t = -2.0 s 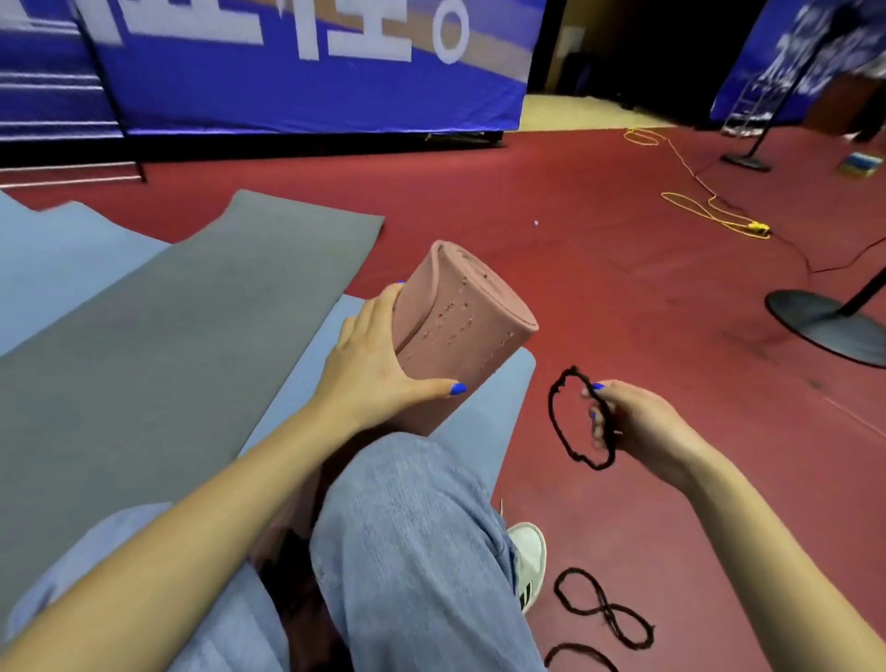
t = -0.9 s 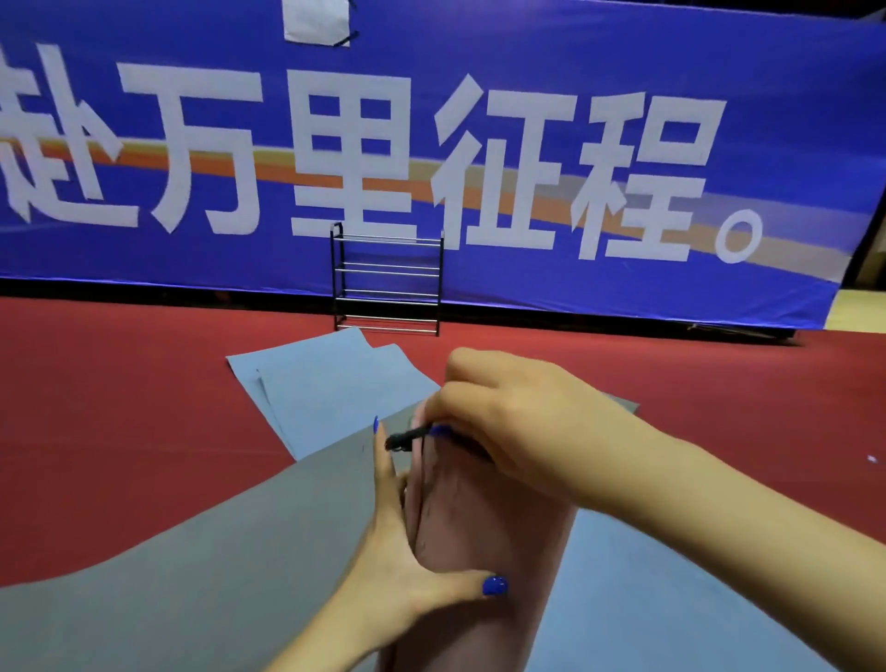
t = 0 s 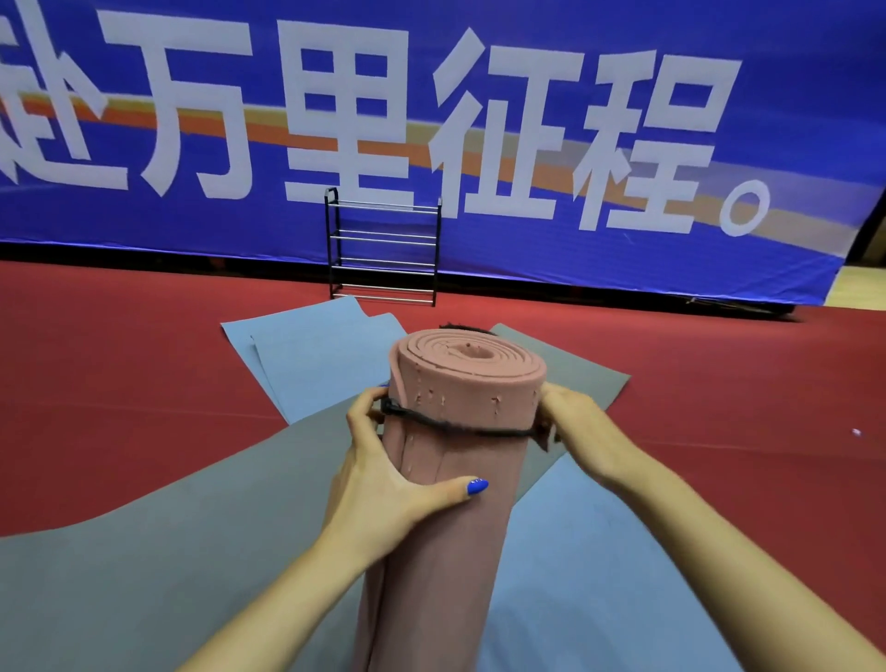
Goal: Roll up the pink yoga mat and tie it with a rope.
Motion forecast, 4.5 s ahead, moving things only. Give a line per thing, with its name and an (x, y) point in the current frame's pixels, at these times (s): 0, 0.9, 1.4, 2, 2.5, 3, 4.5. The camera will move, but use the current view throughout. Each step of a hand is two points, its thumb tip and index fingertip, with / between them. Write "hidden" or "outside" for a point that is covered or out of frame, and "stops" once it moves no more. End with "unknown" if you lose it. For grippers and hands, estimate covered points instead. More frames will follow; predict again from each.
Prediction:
rolled pink yoga mat: (443, 540) (429, 576) (429, 576) (429, 576) (429, 576) (429, 576) outside
black rope loop: (457, 427) (436, 508) (443, 525) (457, 538) (427, 637) (412, 671) outside
left hand: (485, 494)/(393, 382) (349, 441)/(347, 476) (347, 498)/(345, 517) (374, 460)/(367, 500) (341, 572)/(331, 594) (332, 589)/(320, 619) (643, 470)/(657, 500)
right hand: (537, 400)/(542, 439) (507, 461)/(502, 462) (503, 493)/(507, 515) (518, 502)/(509, 521) (497, 603)/(508, 620) (493, 611)/(496, 629) outside

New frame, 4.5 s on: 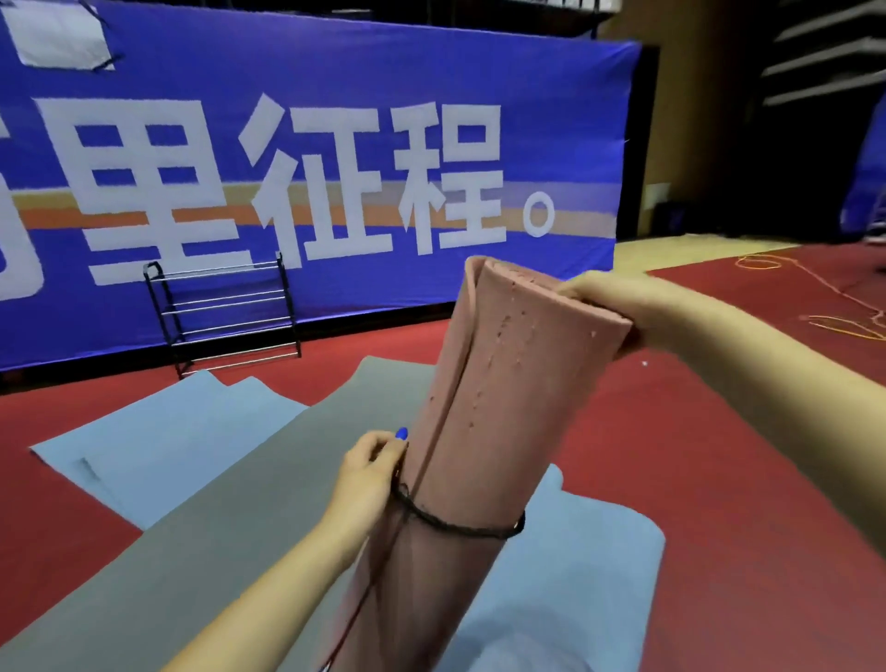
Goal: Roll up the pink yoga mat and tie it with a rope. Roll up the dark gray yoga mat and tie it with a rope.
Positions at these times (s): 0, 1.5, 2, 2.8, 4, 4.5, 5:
rolled pink yoga mat: (464, 478) outside hidden hidden hidden hidden hidden
black rope loop: (454, 528) outside hidden hidden hidden hidden hidden
left hand: (401, 436)/(409, 454) outside outside outside outside outside outside
right hand: (547, 312)/(556, 320) outside (682, 502)/(654, 500) (263, 660)/(274, 648) outside outside outside

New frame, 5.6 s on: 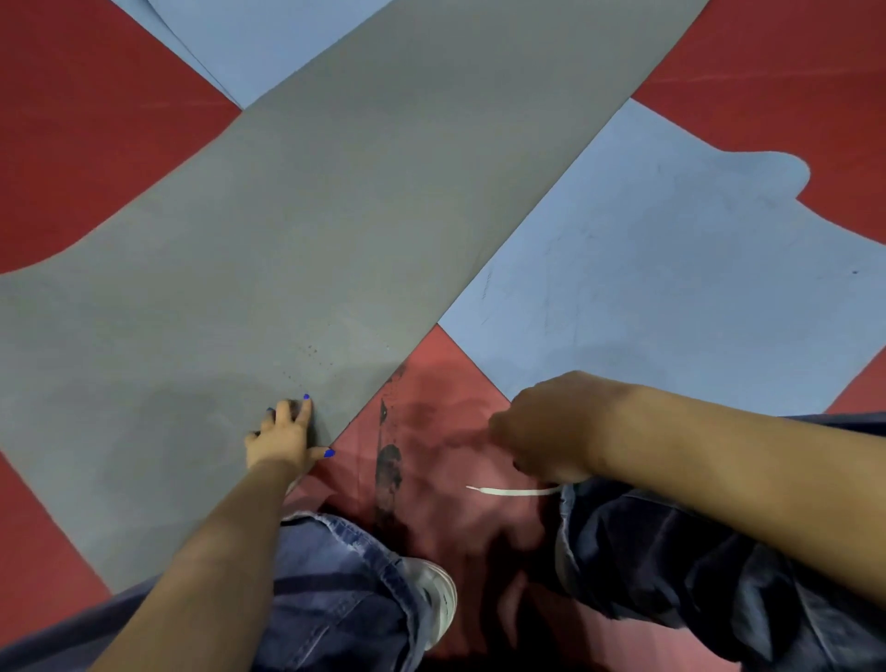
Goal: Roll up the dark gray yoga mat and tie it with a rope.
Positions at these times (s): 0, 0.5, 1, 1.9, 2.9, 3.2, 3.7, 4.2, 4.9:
dark gray yoga mat: (346, 242) (350, 211) (448, 95) (567, 41) (550, 33) (459, 120) (433, 95) (416, 91) (614, 63)
left hand: (335, 447)/(306, 396) (304, 412)/(302, 395) (333, 218)/(335, 209) (558, 238)/(503, 129) (392, 223)/(481, 200) (358, 322)/(400, 271) (334, 363)/(373, 297) (371, 299)/(407, 278) (582, 221)/(599, 200)
right hand: (519, 433)/(501, 428) (511, 414)/(491, 396) (519, 341)/(525, 328) (540, 234)/(529, 224) (568, 312)/(559, 335) (562, 267)/(534, 291) (498, 220)/(466, 271) (484, 146)/(471, 141) (715, 207)/(719, 229)

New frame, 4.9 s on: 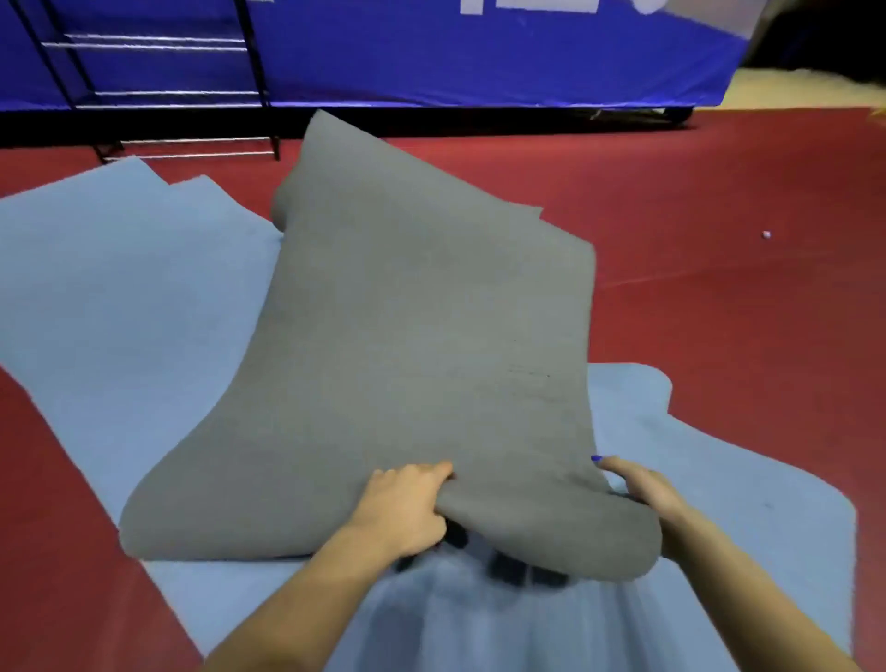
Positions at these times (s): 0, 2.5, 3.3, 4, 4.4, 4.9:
dark gray yoga mat: (429, 333) (51, 391) outside (111, 442) (175, 440) (145, 461)
left hand: (434, 515)/(454, 474) outside outside (160, 374)/(157, 399) (130, 499)/outside (132, 551)/(51, 529)
right hand: (588, 469)/(605, 482) outside (261, 341)/(373, 320) unknown

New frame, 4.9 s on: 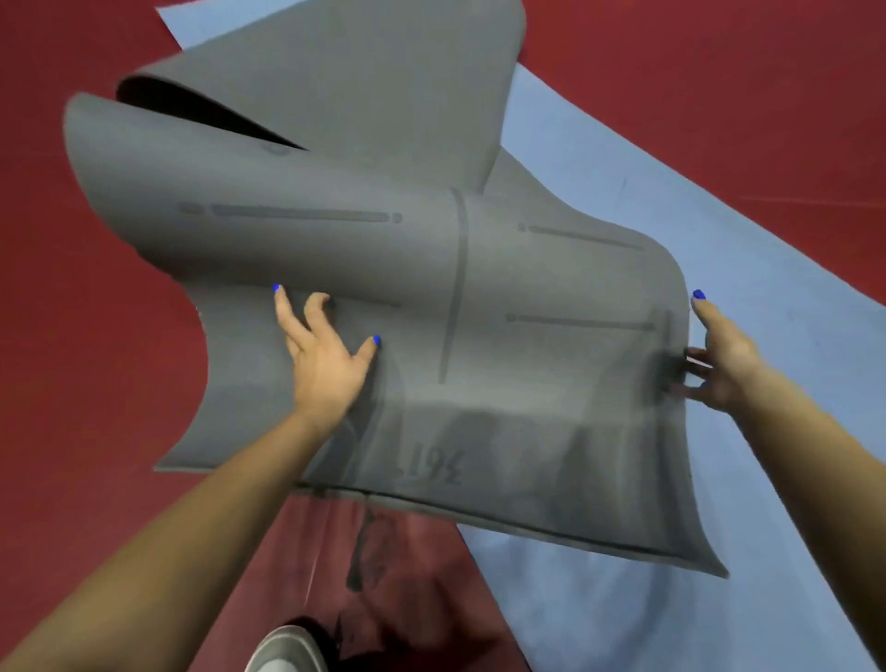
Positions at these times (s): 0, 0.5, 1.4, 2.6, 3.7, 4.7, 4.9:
dark gray yoga mat: (395, 263) (428, 231) (474, 201) (490, 222) (476, 240) (504, 246) (502, 253)
left hand: (376, 339)/(323, 298) (372, 326)/(300, 273) (481, 396)/(456, 314) (448, 462)/(456, 462) (438, 451)/(465, 412) (529, 446)/(515, 421) (532, 442)/(500, 434)
right hand: (675, 288)/(681, 323) (692, 214)/(672, 240) (880, 264)/(883, 273) (576, 247)/(581, 175) (592, 462)/(596, 425) (579, 449)/(574, 455) (577, 450)/(573, 458)

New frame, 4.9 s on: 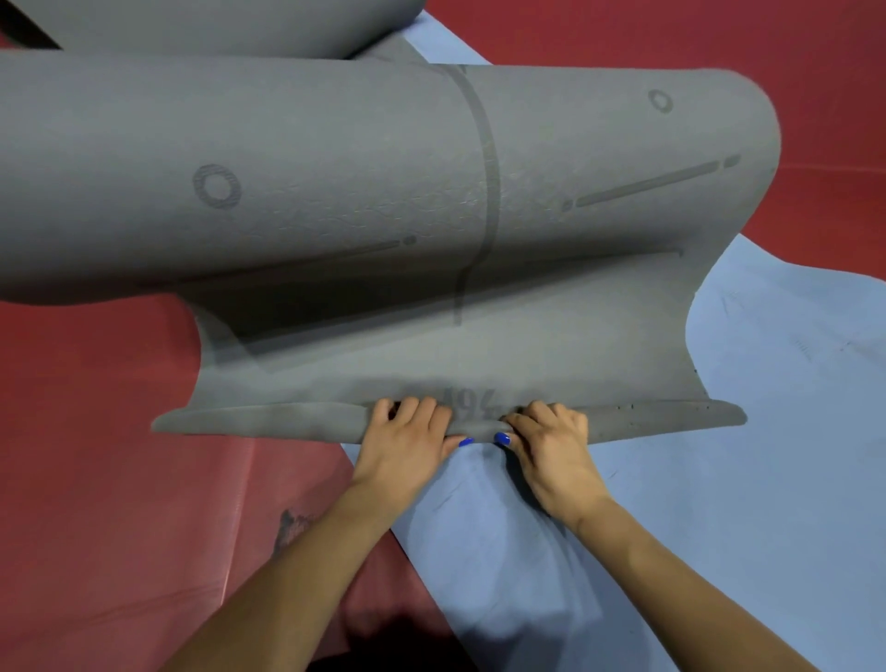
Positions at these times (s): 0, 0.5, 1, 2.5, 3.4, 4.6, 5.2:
dark gray yoga mat: (415, 222) (403, 260) (405, 284) (398, 317) (399, 335) stops
left hand: (460, 422)/(429, 417) (407, 467)/(396, 493) (409, 463)/(401, 475) (405, 479)/(397, 506) (406, 468)/(385, 430) (358, 461)/(344, 480) (371, 453)/(362, 404)
right hand: (505, 426)/(504, 434) (483, 497)/(479, 497) (473, 474)/(481, 473) (503, 501)/(518, 505) (473, 486)/(490, 490) (475, 462)/(505, 473) (506, 480)/(505, 460)

